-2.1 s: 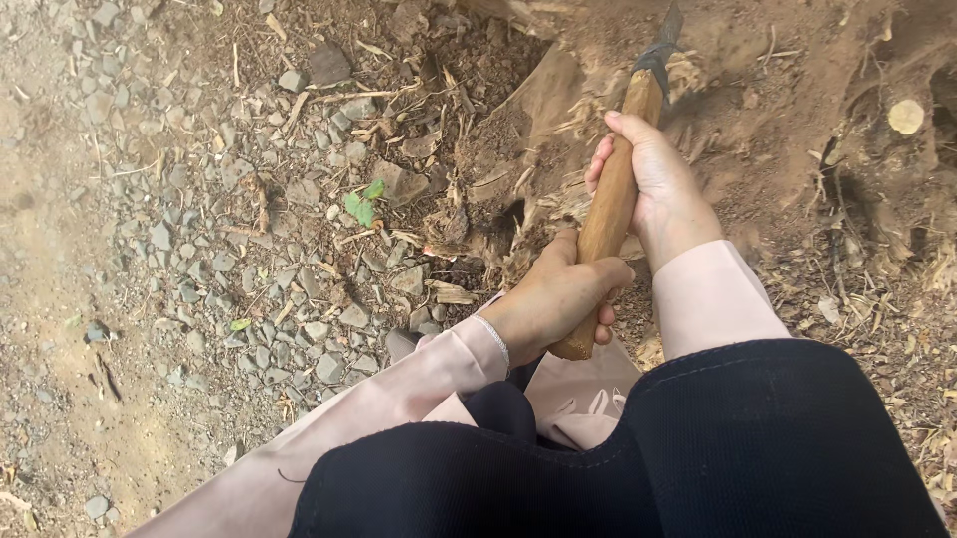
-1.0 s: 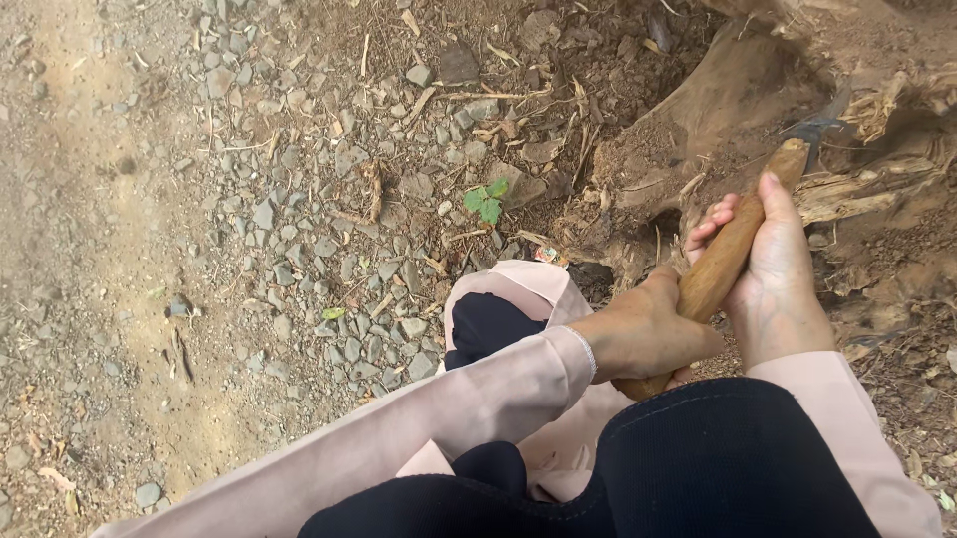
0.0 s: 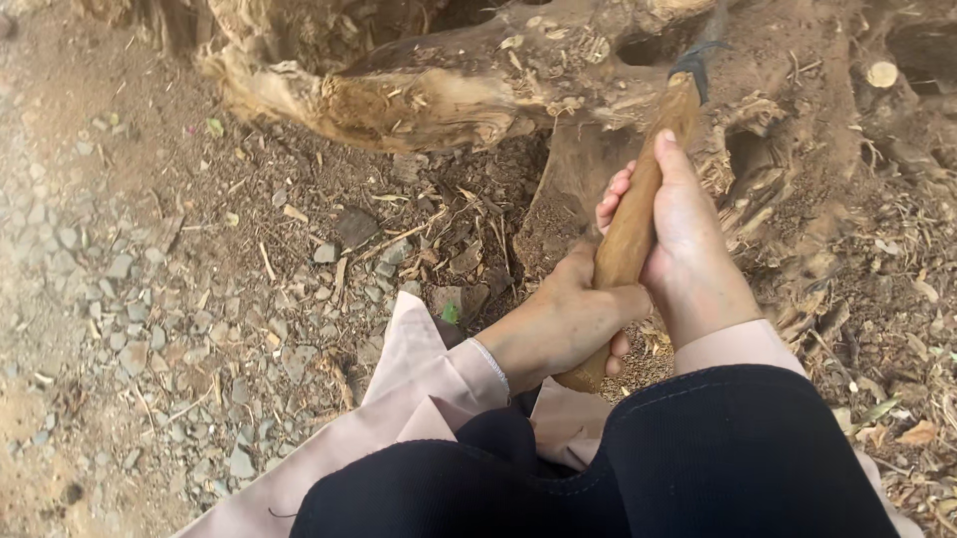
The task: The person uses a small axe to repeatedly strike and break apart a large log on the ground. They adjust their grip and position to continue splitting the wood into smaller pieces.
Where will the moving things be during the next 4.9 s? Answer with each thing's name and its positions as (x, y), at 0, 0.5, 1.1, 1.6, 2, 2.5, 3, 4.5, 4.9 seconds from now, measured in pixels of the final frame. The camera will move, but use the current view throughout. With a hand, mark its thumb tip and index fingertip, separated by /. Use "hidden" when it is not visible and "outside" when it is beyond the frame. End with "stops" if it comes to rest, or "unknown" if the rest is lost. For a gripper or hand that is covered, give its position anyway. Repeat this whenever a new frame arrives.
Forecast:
small wooden-handled axe: (644, 197) (694, 173) (644, 80) (623, 67) (643, 72) (634, 98) (631, 98) (722, 87) (659, 118)
left hand: (639, 300)/(619, 282) (683, 255)/(671, 257) (627, 123)/(609, 125) (602, 82)/(588, 102) (638, 80)/(609, 94) (627, 111)/(606, 129) (617, 125)/(595, 139) (720, 88)/(712, 109) (655, 143)/(645, 162)
right hand: (669, 132)/(636, 167) (726, 121)/(696, 144) (680, 42)/(701, 52) (667, 38)/(697, 40) (686, 43)/(702, 54) (677, 62)/(688, 67) (673, 68)/(682, 74) (762, 71)/(726, 71) (699, 85)/(689, 98)

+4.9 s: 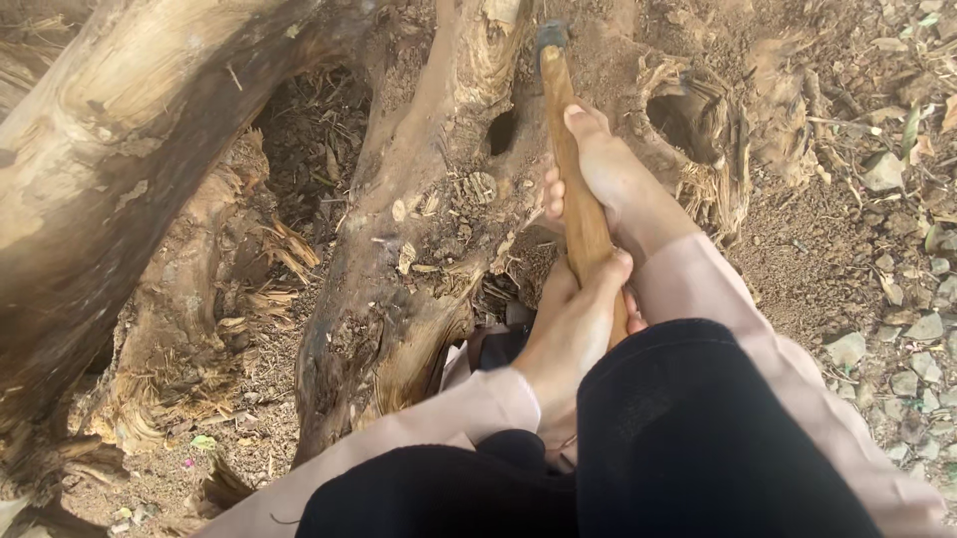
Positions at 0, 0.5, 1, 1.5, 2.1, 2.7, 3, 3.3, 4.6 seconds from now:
small wooden-handled axe: (577, 190) (561, 157) (544, 127) (639, 113) (608, 140) (612, 204) (586, 244) (538, 238) (596, 209)
left hand: (619, 254)/(621, 268) (603, 192)/(599, 229) (575, 186)/(571, 210) (664, 158)/(666, 185) (603, 173)/(611, 200) (657, 277)/(621, 259) (641, 335)/(620, 325) (560, 290)/(558, 299) (648, 288)/(588, 294)
right hand: (574, 113)/(566, 116) (566, 67)/(561, 66) (562, 64)/(546, 77) (666, 28)/(635, 57) (628, 71)/(652, 54) (617, 137)/(583, 161) (583, 192)/(573, 174) (540, 156)/(530, 149) (609, 137)/(564, 148)

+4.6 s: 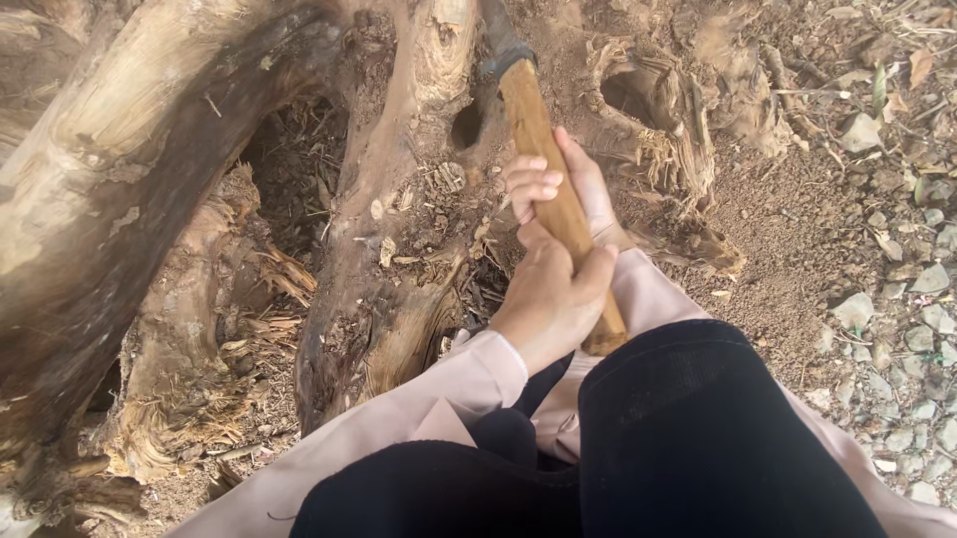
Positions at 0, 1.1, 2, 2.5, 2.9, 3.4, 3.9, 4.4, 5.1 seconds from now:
small wooden-handled axe: (549, 179) (564, 184) (557, 203) (565, 208) (550, 184) (567, 192) (551, 166) (570, 153) (577, 190)
left hand: (601, 242)/(554, 262) (629, 253)/(587, 270) (633, 273)/(641, 291) (635, 287)/(635, 303) (602, 204)/(595, 220) (652, 271)/(632, 282) (585, 188)/(592, 209) (609, 197)/(620, 230) (624, 241)/(647, 271)
right hand: (553, 113)/(513, 128) (575, 136)/(531, 148) (561, 161)/(529, 175) (565, 175)/(526, 184) (527, 138)/(499, 155) (568, 160)/(529, 174) (535, 113)/(513, 132) (567, 100)/(552, 111) (555, 137)/(562, 128)

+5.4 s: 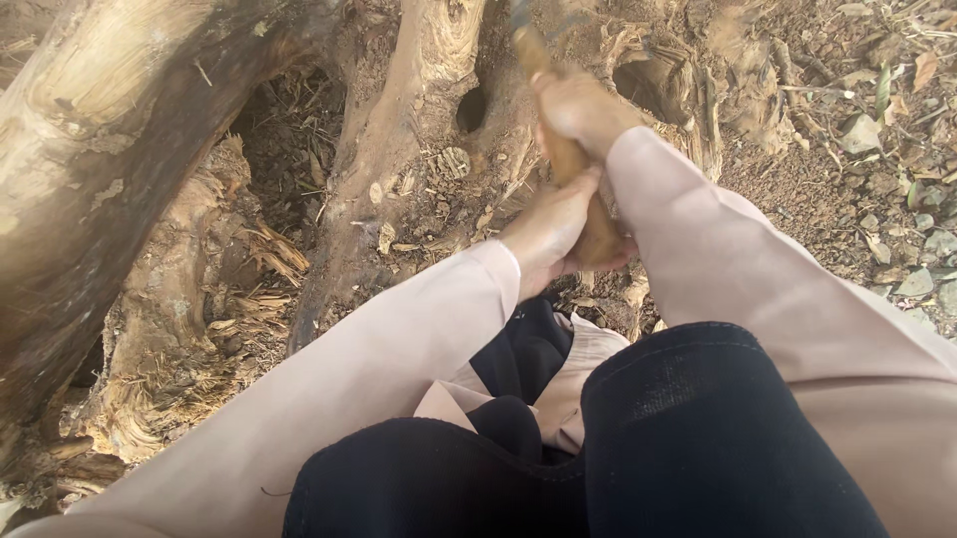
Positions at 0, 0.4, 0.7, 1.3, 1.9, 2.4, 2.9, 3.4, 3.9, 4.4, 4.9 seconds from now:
small wooden-handled axe: (562, 142) (572, 196) (569, 117) (570, 147) (567, 176) (548, 171) (574, 129) (581, 154) (569, 200) (574, 157) (597, 162)
left hand: (592, 176)/(612, 204) (629, 244)/(626, 257) (623, 156)/(628, 183) (610, 185)/(615, 197) (607, 205)/(627, 230) (584, 197)/(618, 218) (612, 185)/(628, 194) (629, 233)/(649, 244) (649, 256)/(656, 271) (591, 172)/(624, 208) (619, 182)/(669, 207)
right hand: (543, 79)/(551, 76) (556, 140)/(542, 146) (567, 66)/(529, 87) (555, 93)/(520, 115) (550, 107)/(534, 130) (521, 118)/(534, 118) (544, 67)/(569, 47) (561, 106)/(581, 84) (541, 156)/(543, 154) (547, 114)/(546, 133) (554, 124)/(556, 142)

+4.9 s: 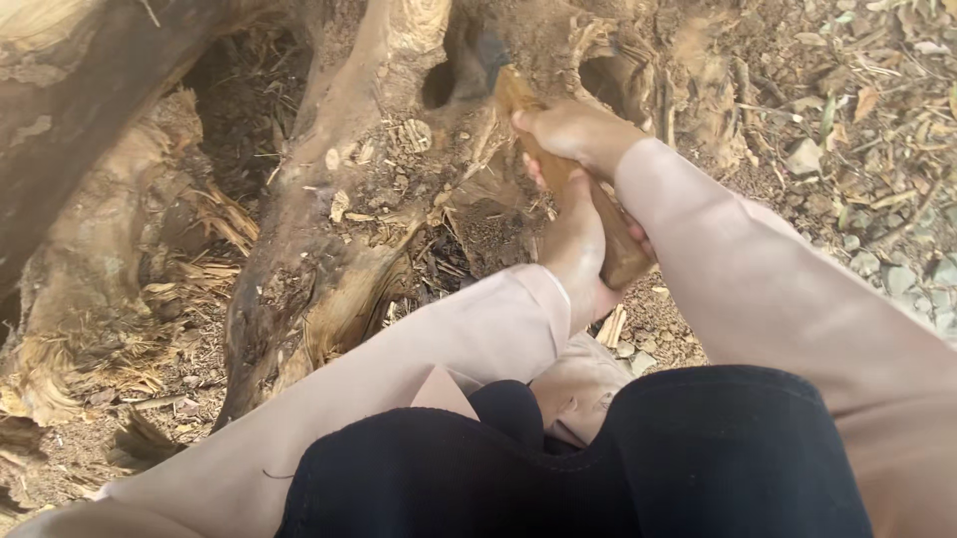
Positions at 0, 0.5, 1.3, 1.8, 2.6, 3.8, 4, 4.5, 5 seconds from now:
small wooden-handled axe: (553, 157) (536, 153) (523, 154) (538, 139) (509, 183) (514, 230) (511, 252) (464, 318) (436, 310)
left hand: (571, 178)/(616, 206) (547, 192)/(569, 225) (569, 203)/(582, 236) (545, 163)/(573, 204) (528, 212)/(565, 238) (555, 309)/(537, 314) (577, 317)/(569, 323) (550, 398)/(524, 379) (493, 397)/(472, 384)
right hand: (516, 116)/(518, 134) (530, 110)/(525, 127) (512, 108)/(484, 137) (521, 84)/(528, 100) (482, 133)/(484, 143) (482, 162)/(487, 183) (467, 178)/(470, 206) (399, 249)/(416, 263) (414, 200)/(405, 236)

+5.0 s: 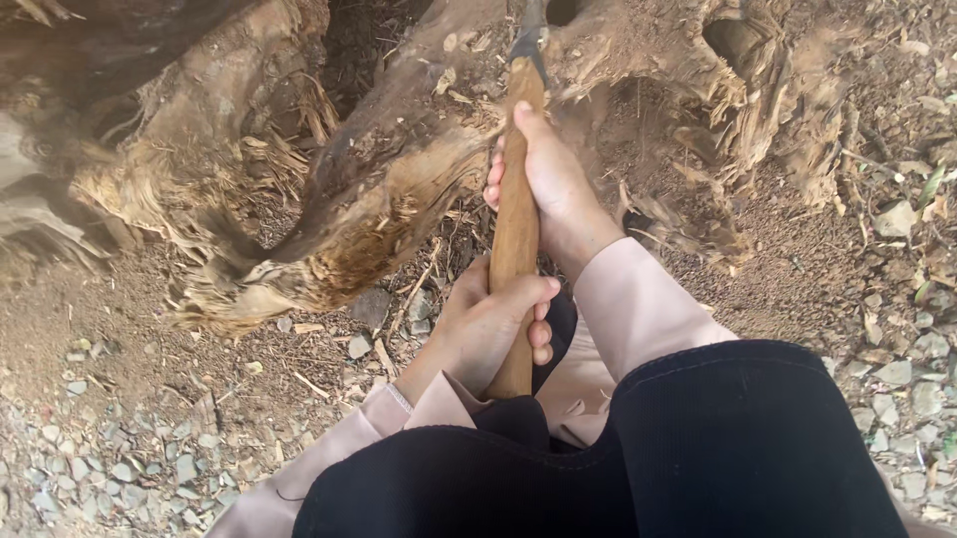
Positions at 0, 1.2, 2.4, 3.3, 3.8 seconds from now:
small wooden-handled axe: (517, 202) (474, 172) (435, 202) (468, 186) (403, 186)
left hand: (556, 281)/(534, 273) (455, 250)/(423, 229) (391, 275)/(408, 310) (430, 284)/(405, 278) (349, 282)/(359, 289)
right hand: (524, 97)/(501, 137) (524, 94)/(479, 115) (452, 156)/(481, 178) (517, 121)/(480, 135) (443, 122)/(424, 148)

